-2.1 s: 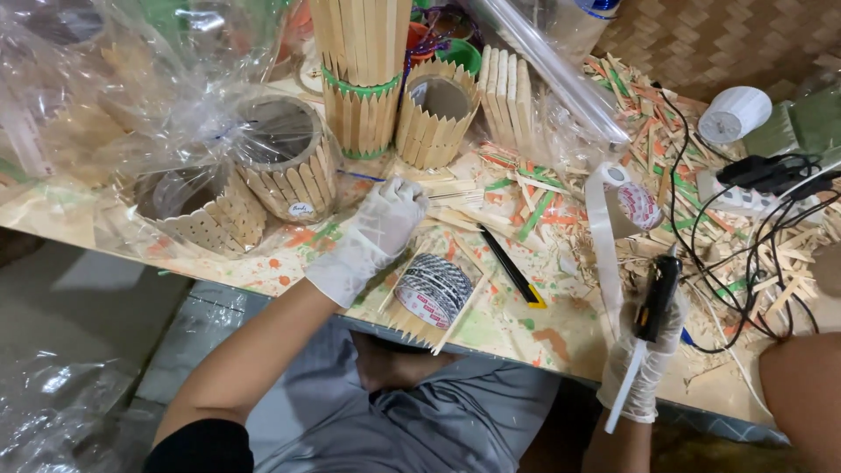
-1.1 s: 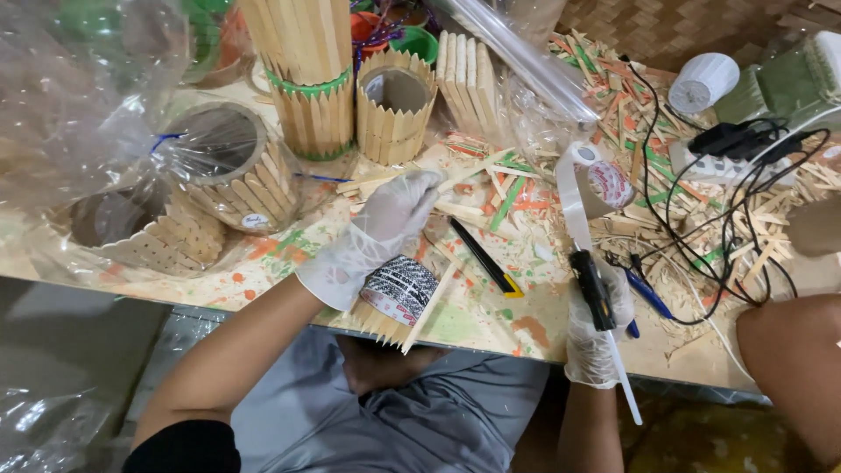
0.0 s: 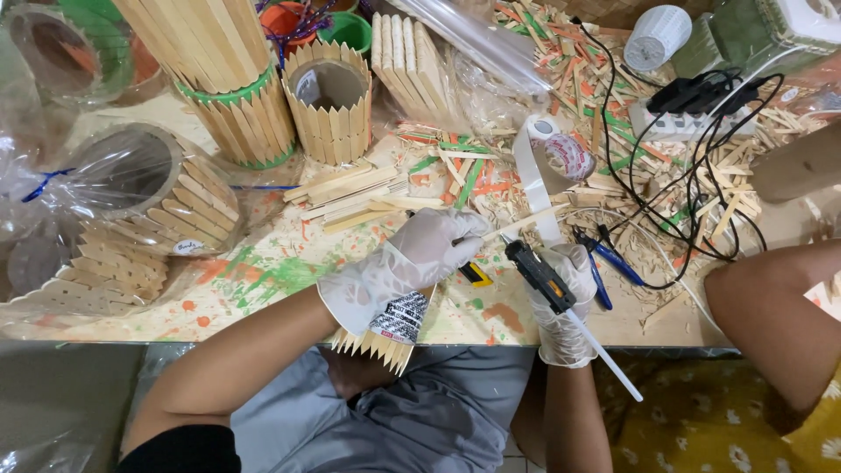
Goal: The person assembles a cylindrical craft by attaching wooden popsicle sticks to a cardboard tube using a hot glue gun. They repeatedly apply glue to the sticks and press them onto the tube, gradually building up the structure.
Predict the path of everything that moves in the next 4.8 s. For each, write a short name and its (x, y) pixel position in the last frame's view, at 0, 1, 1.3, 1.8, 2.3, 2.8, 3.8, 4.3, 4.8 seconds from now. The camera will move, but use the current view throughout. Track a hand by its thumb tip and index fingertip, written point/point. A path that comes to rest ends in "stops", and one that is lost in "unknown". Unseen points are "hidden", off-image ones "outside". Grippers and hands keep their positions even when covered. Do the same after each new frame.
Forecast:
black hot glue gun: (540, 276) (544, 269) (541, 272) (534, 260) (492, 244) (473, 239) stops
printed tube partly covered with popsicle sticks: (389, 323) (389, 323) (389, 323) (389, 323) (389, 323) (389, 323) (389, 311) (406, 315) (409, 321)
pointed wooden popsicle stick: (518, 225) (508, 224) (505, 227) (479, 214) (402, 233) (424, 296) (403, 341) (392, 333) (398, 334)
left hand: (480, 246)/(484, 238) (470, 245)/(476, 238) (470, 247)/(477, 240) (441, 229)/(450, 219) (355, 255)/(367, 237) (352, 317)/(369, 293) (339, 351)/(335, 326) (361, 363)/(363, 328) (367, 373)/(374, 337)
right hand: (558, 306)/(576, 291) (543, 298)/(563, 278) (539, 273)/(562, 249) (517, 271)/(541, 242) (500, 265)/(509, 227) (489, 300)/(494, 266) (421, 291)/(421, 273) (411, 294)/(411, 278) (414, 295)/(412, 278)

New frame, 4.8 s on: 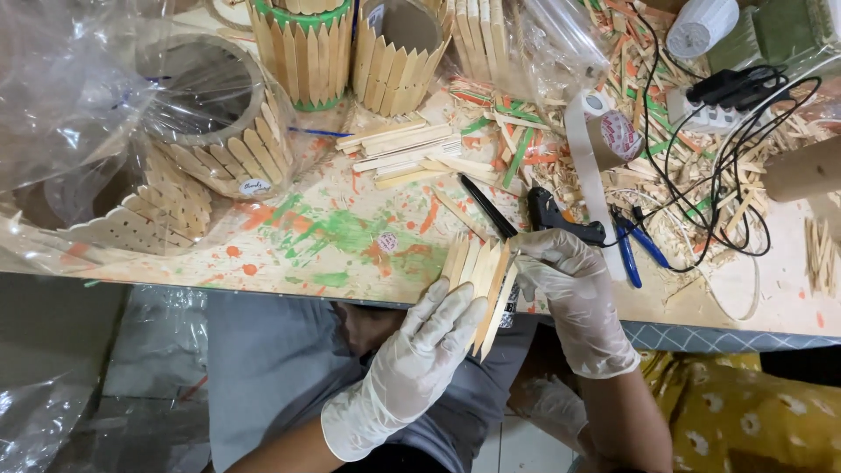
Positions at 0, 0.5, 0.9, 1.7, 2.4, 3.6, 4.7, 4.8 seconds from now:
black hot glue gun: (551, 215) (551, 215) (551, 215) (551, 215) (551, 215) (551, 215) (594, 231) (632, 235)
printed tube partly covered with popsicle sticks: (480, 292) (481, 293) (480, 293) (479, 293) (477, 292) (471, 282) (441, 275) (441, 275)
pointed wooden popsicle stick: (501, 305) (503, 306) (502, 306) (501, 306) (500, 302) (485, 287) hidden hidden
left hand: (462, 341)/(484, 305) (466, 347)/(484, 312) (463, 348)/(484, 315) (465, 348)/(484, 317) (469, 356)/(490, 328) (454, 330)/(462, 303) (418, 341)/(404, 273) (414, 351)/(398, 271)
right hand: (521, 267)/(520, 250) (522, 265)/(520, 254) (519, 265)/(518, 253) (518, 265)/(516, 248) (519, 267)/(514, 248) (566, 260)/(567, 228) (583, 262)/(610, 208) (609, 258)/(644, 213)

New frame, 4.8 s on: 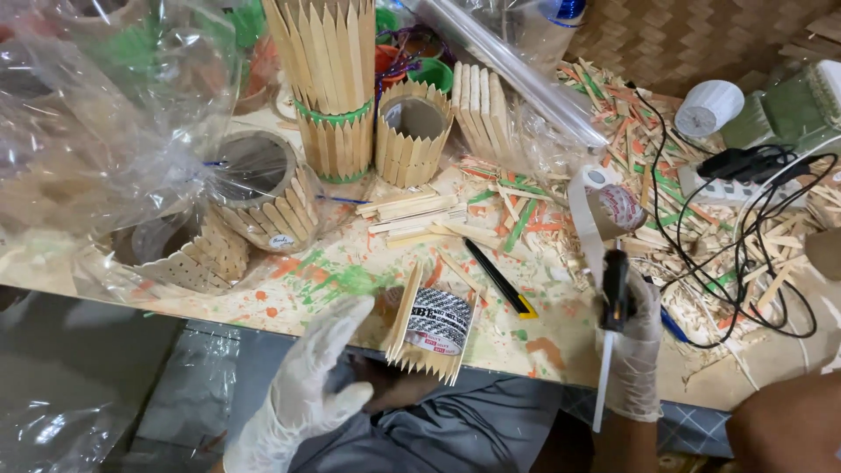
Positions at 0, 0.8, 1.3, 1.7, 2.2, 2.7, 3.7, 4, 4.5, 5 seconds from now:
black hot glue gun: (614, 290) (617, 304) (614, 305) (599, 310) (590, 314) (591, 313) (598, 299) (562, 290) (552, 278) (552, 278)
pointed wooden popsicle stick: hidden hidden (516, 214) (568, 254) (588, 259) (589, 258) (570, 250) (552, 241) (536, 291) (521, 305)
left hand: (380, 380)/(368, 308) (473, 239)/(470, 226) (488, 222)/(484, 216) (532, 274)/(531, 261) (548, 278)/(547, 269) (547, 278)/(548, 270) (528, 264)/(531, 256) (507, 256)/(513, 261) (479, 295)/(489, 301) (450, 308)/(472, 293)
right hand: (595, 313)/(622, 269) (601, 317)/(625, 288) (603, 317)/(633, 295) (619, 319)/(648, 298) (598, 334)/(618, 317) (597, 339)/(614, 322) (591, 309)/(603, 280) (582, 319)/(585, 268) (594, 311)/(597, 288) (595, 309)/(594, 304)

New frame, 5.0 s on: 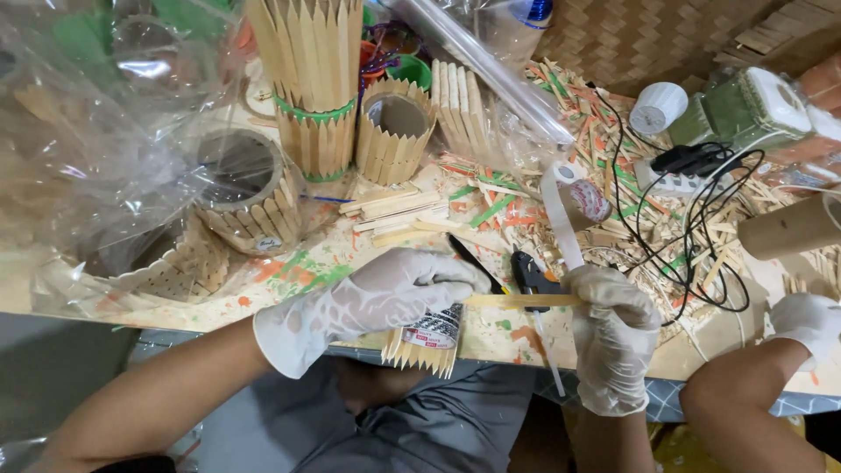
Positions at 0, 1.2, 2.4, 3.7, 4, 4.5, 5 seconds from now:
printed tube partly covered with popsicle sticks: (428, 328) (449, 321) (451, 331) (448, 333) stops
pointed wooden popsicle stick: (522, 300) (463, 330) (459, 333) stops
left hand: (455, 306)/(474, 291) (436, 361)/(437, 322) (439, 371)/(444, 334) stops
right hand: (591, 298)/(588, 294) (468, 282)/(468, 275) (467, 290)/(468, 282) (467, 290)/(465, 279) (488, 303)/(472, 273) (466, 321)/(468, 327) (461, 321)/(464, 325)

